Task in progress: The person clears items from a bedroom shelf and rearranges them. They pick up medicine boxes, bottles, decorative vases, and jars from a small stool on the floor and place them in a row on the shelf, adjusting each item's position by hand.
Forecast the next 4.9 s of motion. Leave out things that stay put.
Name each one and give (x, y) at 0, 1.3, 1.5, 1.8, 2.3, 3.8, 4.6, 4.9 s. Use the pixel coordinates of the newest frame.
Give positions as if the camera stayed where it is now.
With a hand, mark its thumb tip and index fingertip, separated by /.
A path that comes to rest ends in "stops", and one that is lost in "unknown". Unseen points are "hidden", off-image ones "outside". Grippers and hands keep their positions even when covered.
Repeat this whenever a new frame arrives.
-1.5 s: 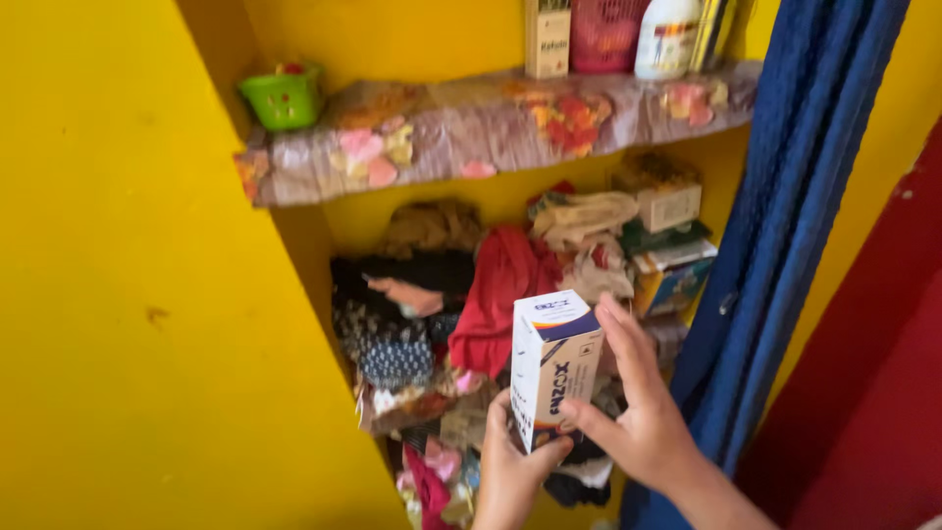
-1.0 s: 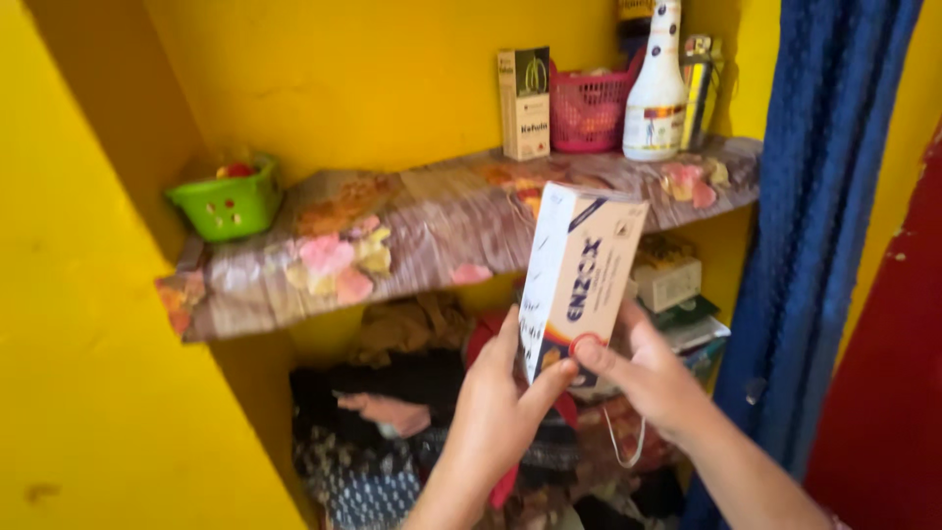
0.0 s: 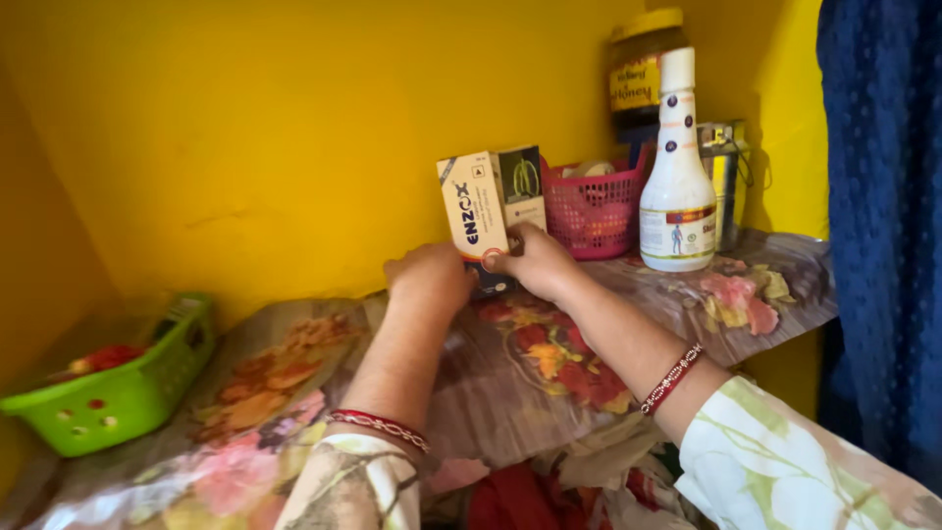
white Enzox medicine box: (475, 218) (468, 208) (471, 210) (469, 213) (471, 252) stops
left hand: (486, 268)/(457, 248) (481, 276)/(472, 240) (483, 276)/(471, 236) (471, 269)/(460, 253) (498, 356)/(456, 349) outside unknown
right hand: (474, 255)/(490, 230) (471, 296)/(476, 270) (471, 297)/(474, 274) (479, 293)/(488, 271) (537, 308)/(544, 307) outside unknown

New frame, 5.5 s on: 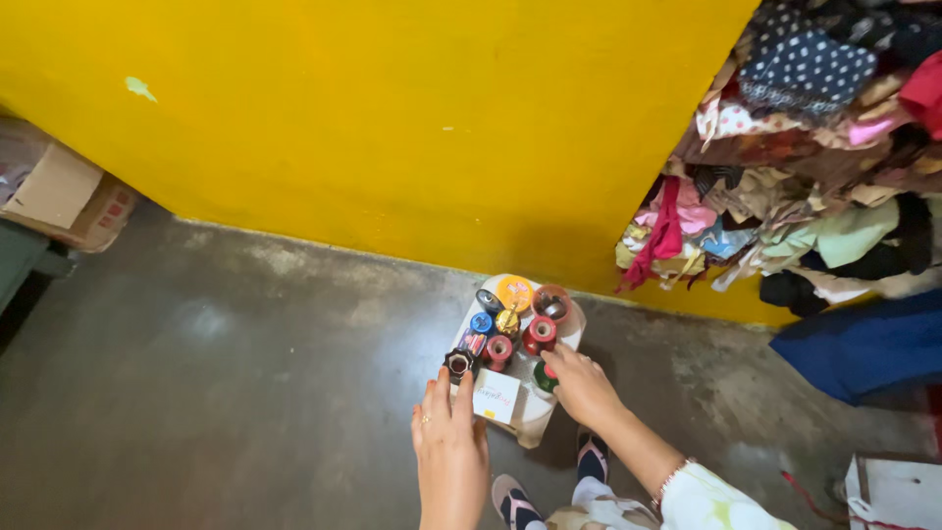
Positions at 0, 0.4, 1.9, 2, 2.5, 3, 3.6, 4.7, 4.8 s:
green bottle with red cap: (546, 375) (549, 382) (739, 273) (778, 250) outside outside hidden hidden hidden
left hand: (476, 423)/(462, 374) (485, 465)/(458, 416) (751, 345)/(707, 263) (834, 332)/(792, 243) outside outside unknown
right hand: (553, 386)/(538, 342) (553, 388)/(543, 370) (816, 266)/(793, 198) (812, 292)/(808, 212) outside outside unknown

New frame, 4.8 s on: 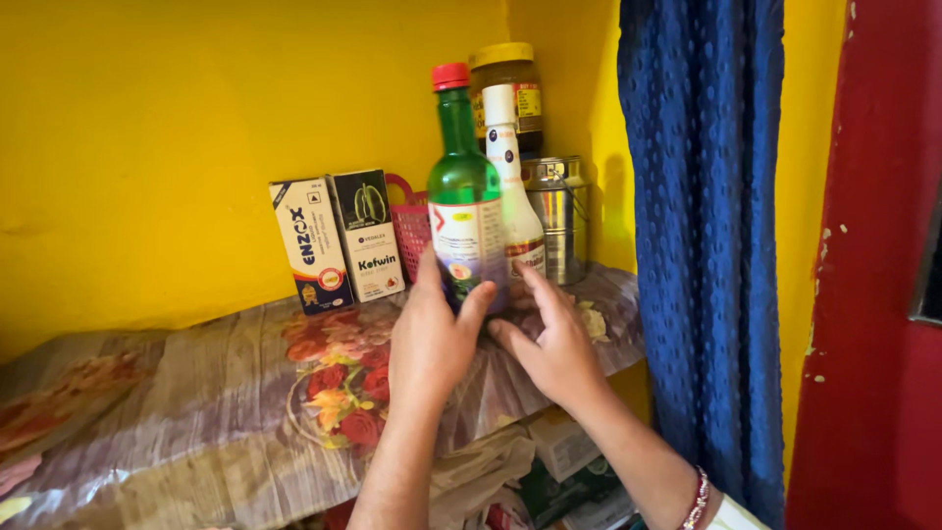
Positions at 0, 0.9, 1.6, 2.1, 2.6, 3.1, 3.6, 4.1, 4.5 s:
green bottle with red cap: (467, 203) (600, 192) (602, 192) (449, 206) (433, 203) (413, 205) (392, 221) (391, 219) (404, 212)
white Shallaki syrup bottle: (517, 209) (517, 209) (517, 209) (517, 209) (508, 210) (511, 210) (499, 218) stops
left hand: (489, 287)/(437, 240) (529, 318)/(480, 277) (533, 323)/(482, 281) (482, 278)/(405, 249) (468, 266)/(388, 236) (452, 274)/(388, 245) (428, 300)/(359, 254) (426, 304)/(359, 260) (444, 282)/(378, 248)
right hand: (491, 323)/(522, 256) (568, 287)/(638, 230) (578, 286)/(628, 234) (468, 324)/(492, 245) (505, 278)/(558, 202) (522, 280)/(531, 237) (484, 275)/(541, 211) (494, 286)/(560, 215) (503, 276)/(546, 213)

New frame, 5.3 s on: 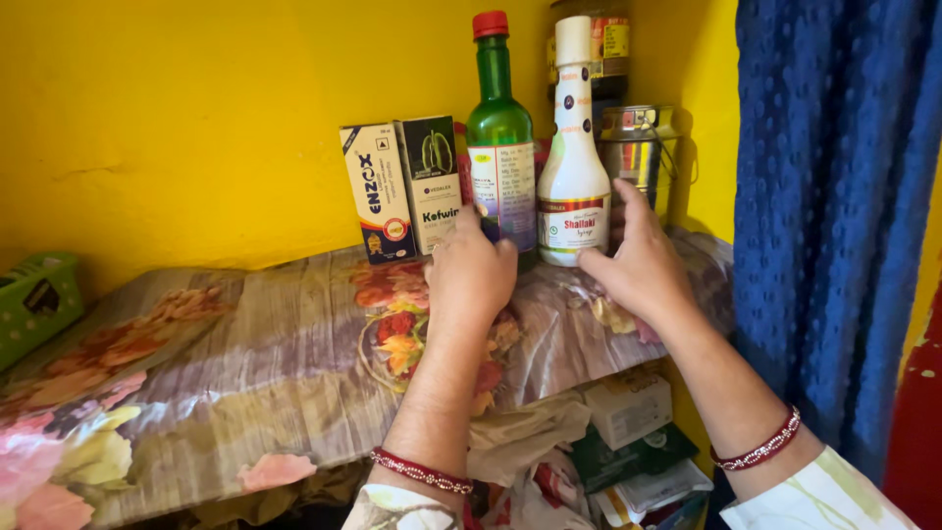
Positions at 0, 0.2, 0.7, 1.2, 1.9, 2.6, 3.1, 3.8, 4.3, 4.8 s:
left hand: (507, 237)/(467, 200) (502, 238)/(473, 196) (515, 265)/(482, 217) outside/(510, 464) outside unknown
right hand: (583, 255)/(627, 180) (575, 253)/(623, 177) (588, 303)/(626, 250) (607, 487)/(628, 422) outside unknown

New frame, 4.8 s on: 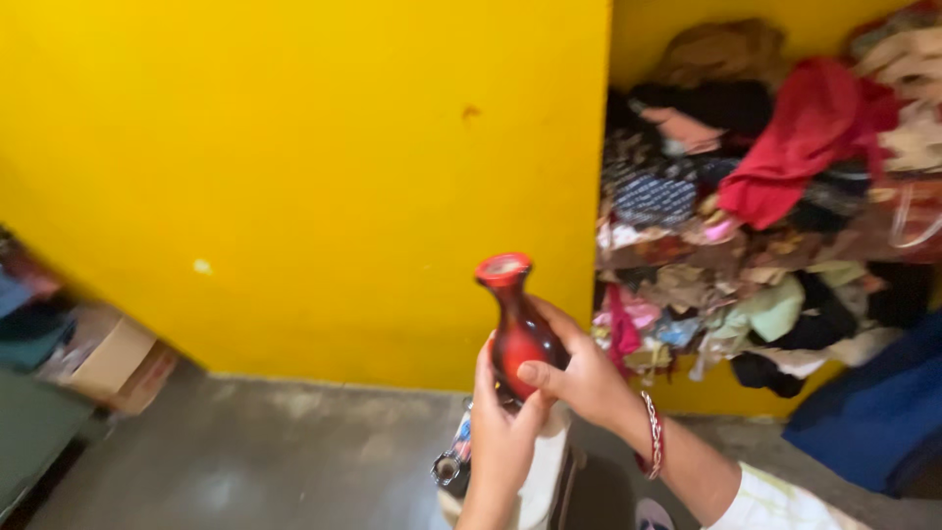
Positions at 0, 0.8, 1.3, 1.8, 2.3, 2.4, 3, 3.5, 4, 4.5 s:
red and black vase: (521, 336) (856, 206) outside outside outside outside outside outside outside outside
left hand: (548, 388)/(502, 337) (844, 252)/(783, 200) (903, 138)/(866, 82) outside outside outside outside outside outside outside
right hand: (523, 369)/(527, 299) (859, 270)/(855, 206) (899, 168)/outside outside outside outside outside outside outside outside

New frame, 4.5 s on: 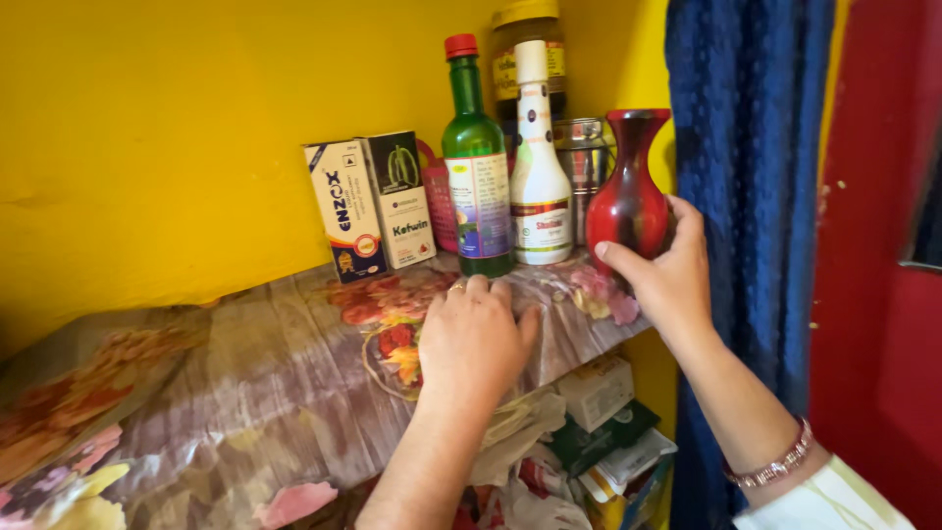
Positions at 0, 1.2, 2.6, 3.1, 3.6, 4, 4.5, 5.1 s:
red and black vase: (630, 199) (269, 229) (281, 239) hidden hidden hidden hidden hidden
left hand: (535, 309)/(500, 295) (288, 263)/(257, 253) (357, 499)/(320, 449) outside unknown
right hand: (602, 245)/(664, 195) (294, 286)/(306, 226) (429, 467)/(437, 372) outside unknown

